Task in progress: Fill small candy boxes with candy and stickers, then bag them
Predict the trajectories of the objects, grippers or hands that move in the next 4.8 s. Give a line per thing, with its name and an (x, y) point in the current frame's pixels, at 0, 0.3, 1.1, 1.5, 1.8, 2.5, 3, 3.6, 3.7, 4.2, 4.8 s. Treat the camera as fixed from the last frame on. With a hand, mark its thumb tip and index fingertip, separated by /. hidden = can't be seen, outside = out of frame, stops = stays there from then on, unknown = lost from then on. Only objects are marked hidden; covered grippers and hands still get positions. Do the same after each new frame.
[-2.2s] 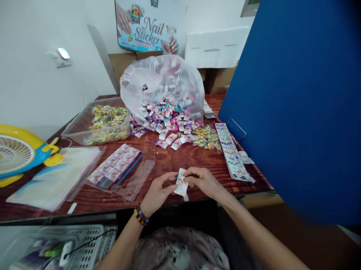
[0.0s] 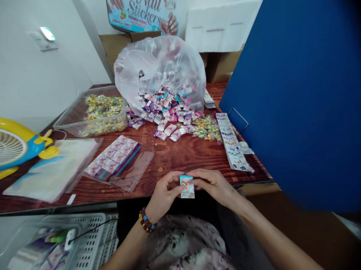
small blue candy box: (187, 187) (188, 191) (178, 169) (174, 160) (175, 158) (169, 158) stops
nail sticker sheet: (236, 154) (236, 154) (236, 154) (237, 154) (235, 153) (210, 151) (192, 165) (191, 163) (190, 163) (187, 161) (189, 152)
small clear candy packet: hidden hidden hidden hidden hidden hidden hidden hidden hidden (203, 133) (197, 145)
left hand: (188, 186)/(186, 176) (189, 189)/(188, 183) (175, 162)/(179, 157) (173, 151)/(174, 147) (175, 156)/(176, 149) (203, 153)/(204, 156) (192, 159)/(194, 159) (186, 161)/(189, 158) (186, 160)/(187, 155) (187, 158)/(185, 160) (189, 150)/(187, 152)
right hand: (191, 181)/(184, 179) (193, 184)/(188, 184) (232, 135)/(226, 130) (230, 139)/(225, 133) (229, 137)/(224, 135) (216, 129)/(218, 135) (197, 158)/(194, 155) (192, 161)/(193, 162) (191, 162)/(192, 164) (205, 136)/(203, 136) (200, 147)/(199, 149)

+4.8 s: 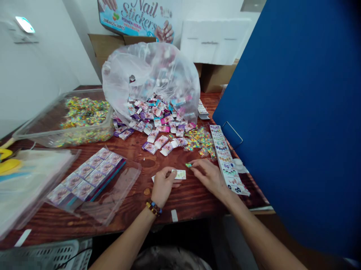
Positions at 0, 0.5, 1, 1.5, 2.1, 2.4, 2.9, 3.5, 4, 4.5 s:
small pink candy box: (161, 141) (161, 141) (161, 141) (161, 141) (161, 141) (161, 141) (163, 141) (167, 145) (167, 174) (167, 185)
nail sticker sheet: (179, 175) (179, 180) (178, 176) (180, 177) (181, 175) (184, 177) (185, 177) (186, 175) (184, 169) (181, 185)
small clear candy packet: (188, 165) (181, 178) (178, 176) (180, 176) (182, 175) (184, 177) (184, 176) (185, 175) (182, 168) (178, 184)
left hand: (179, 170)/(178, 171) (182, 174)/(180, 175) (176, 173)/(177, 173) (180, 174)/(179, 174) (183, 174)/(182, 172) (186, 175)/(187, 173) (160, 138)/(164, 137) (162, 146)/(168, 142) (166, 180)/(168, 169) (164, 190)/(168, 178)
right hand: (192, 167)/(190, 169) (189, 181)/(183, 183) (198, 164)/(195, 162) (182, 174)/(182, 172) (188, 173)/(185, 170) (186, 173)/(185, 176) (187, 173)/(186, 177) (188, 172)/(187, 176) (187, 166)/(185, 169) (179, 180)/(178, 182)

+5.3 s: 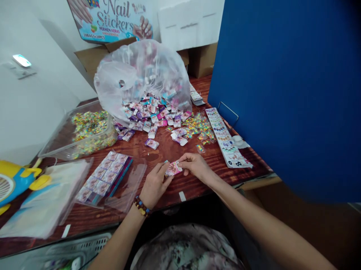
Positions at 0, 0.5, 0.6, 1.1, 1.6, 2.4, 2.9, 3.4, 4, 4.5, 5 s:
small pink candy box: (173, 169) (172, 170) (173, 171) (176, 179) (178, 187) (181, 190) (181, 190) (182, 193) (181, 198) (180, 200) (180, 202)
left hand: (172, 175)/(173, 164) (174, 176)/(172, 165) (175, 177)/(174, 166) (174, 181)/(170, 169) (179, 188)/(176, 180) (181, 191)/(176, 181) (183, 190)/(182, 179) (184, 193)/(183, 183) (182, 193)/(182, 183) (178, 193)/(183, 189) (179, 195)/(186, 191)
right hand: (178, 165)/(178, 165) (179, 169)/(171, 169) (179, 170)/(173, 170) (184, 176)/(182, 170) (184, 180)/(180, 180) (185, 178)/(180, 182) (186, 183)/(180, 180) (187, 185)/(182, 186) (187, 192)/(183, 192) (183, 191)/(187, 191) (185, 193)/(187, 194)

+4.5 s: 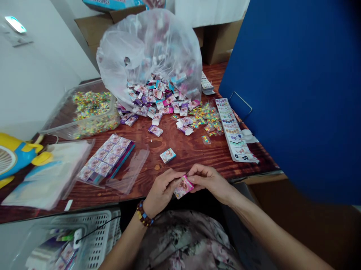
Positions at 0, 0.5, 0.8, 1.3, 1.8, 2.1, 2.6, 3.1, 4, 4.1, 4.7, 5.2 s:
small pink candy box: (183, 187) (183, 188) (184, 192) (179, 186) (179, 194) (178, 187) (170, 154) (168, 150) (165, 147) stops
nail sticker sheet: (238, 146) (238, 146) (238, 146) (238, 146) (238, 146) (238, 146) (238, 146) (238, 146) (233, 136) (238, 127) (188, 153) (189, 160)
left hand: (181, 180)/(187, 177) (183, 182)/(190, 179) (184, 185)/(193, 182) (181, 179)/(183, 177) (182, 180)/(183, 181) (178, 176)/(177, 172) (169, 157)/(167, 148) (162, 152)/(167, 143) (176, 151)/(173, 135) (184, 150)/(182, 135) (187, 146)/(186, 146) (188, 162)/(187, 161)
right hand: (188, 179)/(190, 179) (189, 181)/(191, 182) (189, 183)/(192, 184) (187, 180)/(185, 179) (182, 184)/(182, 185) (179, 177)/(180, 179) (209, 150)/(206, 150) (233, 124)/(228, 119) (241, 115)/(236, 118) (247, 108)/(245, 114) (196, 166)/(188, 163) (191, 149)/(192, 153)

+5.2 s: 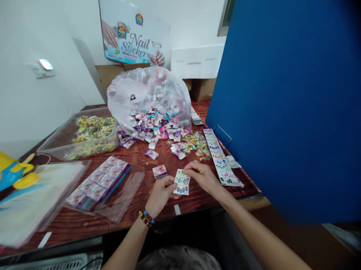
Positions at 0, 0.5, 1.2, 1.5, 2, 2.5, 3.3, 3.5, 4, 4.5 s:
small purple candy box: (180, 154) (180, 154) (180, 154) (180, 154) (180, 154) (180, 154) (180, 156) (180, 172) (186, 181) (179, 179)
nail sticker sheet: (182, 182) (182, 188) (173, 187) (176, 192) (176, 195) (181, 179) (190, 174) (198, 170) (201, 176) (194, 178)
small clear candy packet: (196, 161) (196, 161) (197, 165) (174, 188) (174, 192) (181, 178) (190, 173) (197, 169) (201, 175) (193, 177)
left hand: (181, 184)/(180, 183) (178, 183)/(178, 178) (172, 184)/(170, 182) (175, 187)/(174, 185) (176, 188)/(174, 187) (180, 176)/(180, 173) (185, 147)/(182, 142) (186, 159)/(181, 154) (184, 177)/(190, 175) (181, 185)/(180, 176)
right hand: (183, 171)/(185, 176) (182, 186)/(184, 189) (197, 167)/(197, 169) (180, 188)/(182, 191) (179, 191)/(179, 193) (181, 177)/(181, 180) (194, 170)/(192, 176) (202, 168)/(200, 172) (205, 172)/(202, 177) (196, 175)/(197, 180)

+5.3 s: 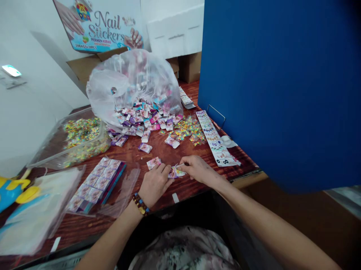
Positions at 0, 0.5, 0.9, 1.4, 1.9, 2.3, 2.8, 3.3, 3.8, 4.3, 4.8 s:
small purple candy box: (174, 173) (173, 175) (175, 176) (172, 185) (169, 190) (170, 199) (172, 202) (173, 204) stops
left hand: (172, 178)/(172, 169) (174, 181)/(173, 170) (175, 181)/(174, 170) (170, 185)/(171, 175) (165, 192)/(163, 182) (167, 199)/(167, 190) (169, 203)/(167, 194) (170, 204)/(166, 194) (171, 204)/(170, 190) (172, 206)/(171, 190) (172, 204)/(172, 193)
right hand: (179, 167)/(180, 172) (178, 171)/(178, 174) (178, 171)/(178, 175) (175, 181)/(170, 181) (172, 186)/(170, 181) (172, 190)/(169, 192) (171, 193)/(166, 192) (174, 194)/(164, 197) (175, 195)/(166, 198) (177, 198)/(168, 203) (177, 200)/(170, 200)

